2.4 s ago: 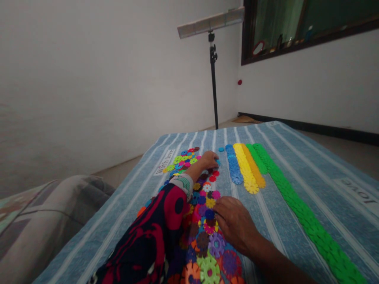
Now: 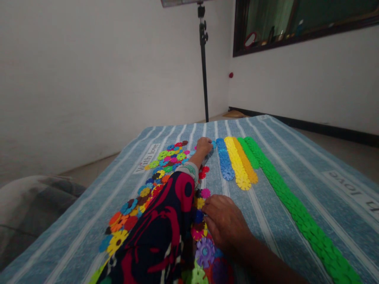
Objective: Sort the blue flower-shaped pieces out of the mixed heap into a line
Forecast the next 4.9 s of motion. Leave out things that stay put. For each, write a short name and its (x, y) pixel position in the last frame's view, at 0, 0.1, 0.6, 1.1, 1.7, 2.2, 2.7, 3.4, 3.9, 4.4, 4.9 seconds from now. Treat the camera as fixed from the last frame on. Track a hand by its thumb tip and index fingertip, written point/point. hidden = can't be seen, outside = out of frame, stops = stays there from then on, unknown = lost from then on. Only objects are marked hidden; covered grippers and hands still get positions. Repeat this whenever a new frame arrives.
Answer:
right hand: (207, 217)/(202, 219) (207, 216)/(201, 218) (207, 218)/(202, 219) (207, 218)/(204, 220) (210, 218)/(205, 220) (209, 222)/(204, 220) (209, 223)/(204, 220) (204, 232)/(200, 229) (145, 246)/(148, 224) (173, 257)/(175, 249) (184, 208)/(187, 205)

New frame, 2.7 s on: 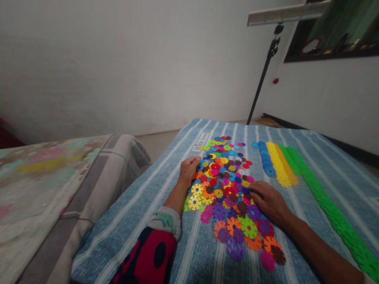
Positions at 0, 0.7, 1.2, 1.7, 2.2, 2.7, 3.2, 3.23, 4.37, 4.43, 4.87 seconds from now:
left hand: (202, 158)/(202, 158) (207, 160)/(207, 160) (206, 161)/(206, 161) stops
right hand: (252, 193)/(246, 191) (247, 196)/(242, 195) (209, 190)/(209, 179) (228, 201)/(227, 199) (232, 178)/(233, 178) (222, 170)/(224, 171) (229, 171)/(231, 175) (229, 171)/(231, 175) (226, 171)/(224, 170) (226, 171)/(225, 171) (227, 171)/(230, 173)

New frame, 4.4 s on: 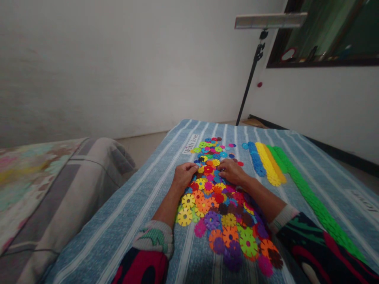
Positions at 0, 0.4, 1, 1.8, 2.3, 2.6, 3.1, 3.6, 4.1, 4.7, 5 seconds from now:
light blue flower-shaped piece: (221, 170) (223, 168) (220, 174) (245, 146) stops
right hand: (219, 174)/(218, 174) (220, 174)/(223, 176) (218, 180)/(223, 182) (247, 144)/(247, 144) (246, 146)/(247, 145) (239, 145)/(239, 145) (219, 156)/(218, 158) (211, 148)/(213, 151) (220, 142)/(219, 144) (217, 149)/(217, 148) (218, 148)/(218, 145)

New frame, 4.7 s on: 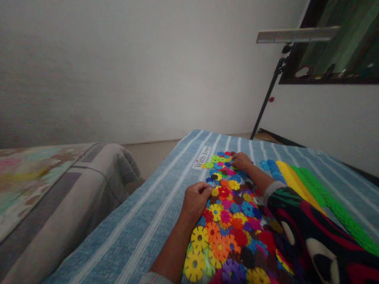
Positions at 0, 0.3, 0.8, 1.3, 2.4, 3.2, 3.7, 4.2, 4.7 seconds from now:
light blue flower-shaped piece: hidden (232, 162) (234, 161) (232, 161) (266, 162) stops
right hand: (232, 164)/(232, 163) (234, 163)/(233, 160) (234, 165)/(232, 163) (231, 165)/(231, 163) (261, 156)/(265, 158) (227, 155)/(231, 156) (228, 156)/(229, 155) (264, 161)/(265, 161) (267, 165)/(266, 164)

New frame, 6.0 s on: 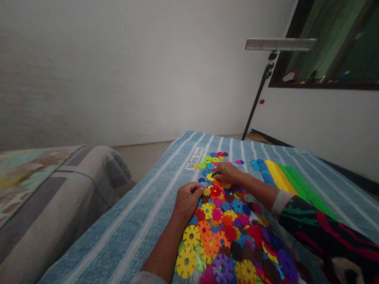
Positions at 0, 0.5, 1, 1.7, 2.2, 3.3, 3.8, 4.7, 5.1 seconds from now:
light blue flower-shaped piece: hidden hidden hidden hidden hidden (234, 200) (228, 202) (257, 167) (257, 169)
right hand: (215, 177)/(216, 177) (215, 175)/(216, 177) (211, 183)/(213, 181) (207, 176)/(210, 176) (216, 171)/(217, 172) (233, 205)/(232, 204) (229, 204)/(230, 205) (257, 165)/(254, 166) (215, 199)/(214, 198)

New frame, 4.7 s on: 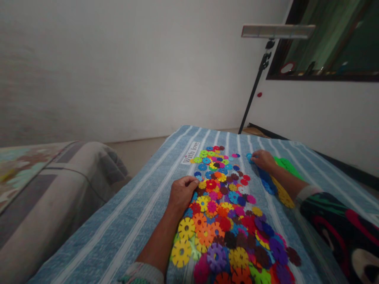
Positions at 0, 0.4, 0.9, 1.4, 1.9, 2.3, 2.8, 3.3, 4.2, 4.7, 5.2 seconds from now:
left hand: (198, 182)/(199, 185) (197, 181)/(198, 184) (196, 181)/(198, 183) (196, 183)/(199, 184) (197, 185)/(199, 184) (197, 184)/(198, 185) (197, 183)/(198, 185) (196, 183)/(198, 185) (192, 185)/(192, 178) (191, 187)/(193, 185) (194, 180)/(199, 182)
right hand: (252, 159)/(249, 160) (210, 192)/(209, 192) (215, 185)/(211, 186) (206, 202)/(204, 195) (213, 190)/(213, 188) (214, 207)/(211, 200) (215, 200)/(216, 196) (213, 198)/(214, 198) (213, 199)/(214, 195) (218, 196)/(221, 194) (215, 186)/(218, 188)

